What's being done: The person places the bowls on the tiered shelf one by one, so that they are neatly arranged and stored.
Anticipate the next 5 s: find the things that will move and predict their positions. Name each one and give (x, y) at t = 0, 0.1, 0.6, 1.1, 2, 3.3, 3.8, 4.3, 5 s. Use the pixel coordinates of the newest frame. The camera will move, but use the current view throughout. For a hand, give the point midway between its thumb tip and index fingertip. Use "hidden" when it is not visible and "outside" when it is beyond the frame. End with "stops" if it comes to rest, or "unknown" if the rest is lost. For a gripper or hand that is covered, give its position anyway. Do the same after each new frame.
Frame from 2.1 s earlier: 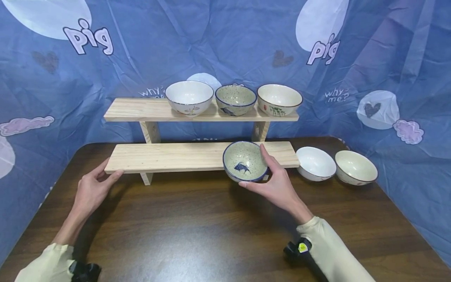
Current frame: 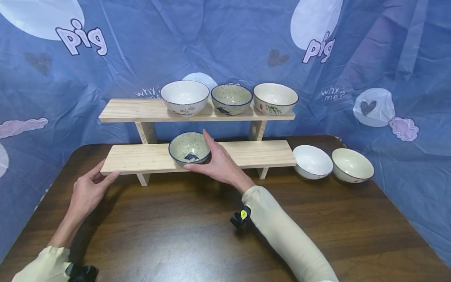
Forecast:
white bowl with dark rim: (312, 162) (312, 162) (312, 162) (312, 162) (312, 162) (312, 162) (312, 162) (312, 162) (317, 171)
right hand: (196, 146) (196, 146) (217, 147) (250, 155) (312, 169) (311, 163) (311, 162) (312, 163) (318, 172)

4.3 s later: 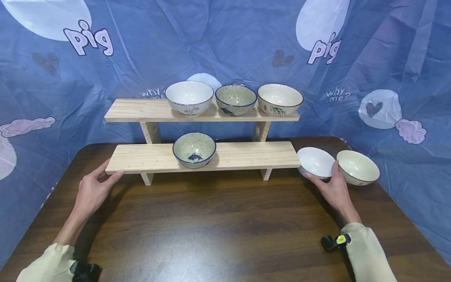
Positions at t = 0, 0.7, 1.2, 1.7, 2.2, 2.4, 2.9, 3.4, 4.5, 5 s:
white bowl with dark rim: (316, 164) (321, 172) (326, 178) (323, 178) (303, 171) (294, 169) (273, 162) (256, 152) (244, 148) (244, 148)
right hand: (316, 165) (322, 173) (327, 180) (326, 180) (306, 174) (297, 172) (277, 163) (261, 153) (253, 145) (277, 150)

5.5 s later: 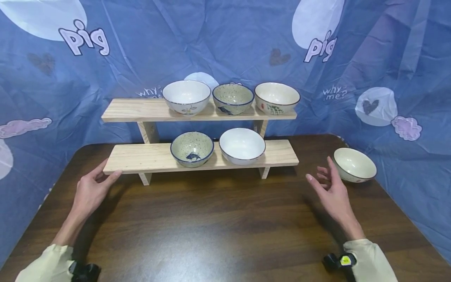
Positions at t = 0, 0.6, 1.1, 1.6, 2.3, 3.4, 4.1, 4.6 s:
cream bowl with brown rim: (354, 165) (354, 165) (354, 165) (354, 165) (354, 165) (333, 157) (309, 150) (294, 147)
right hand: (312, 164) (346, 175) (354, 170) (354, 166) (352, 167) (336, 160) (312, 152) (297, 148)

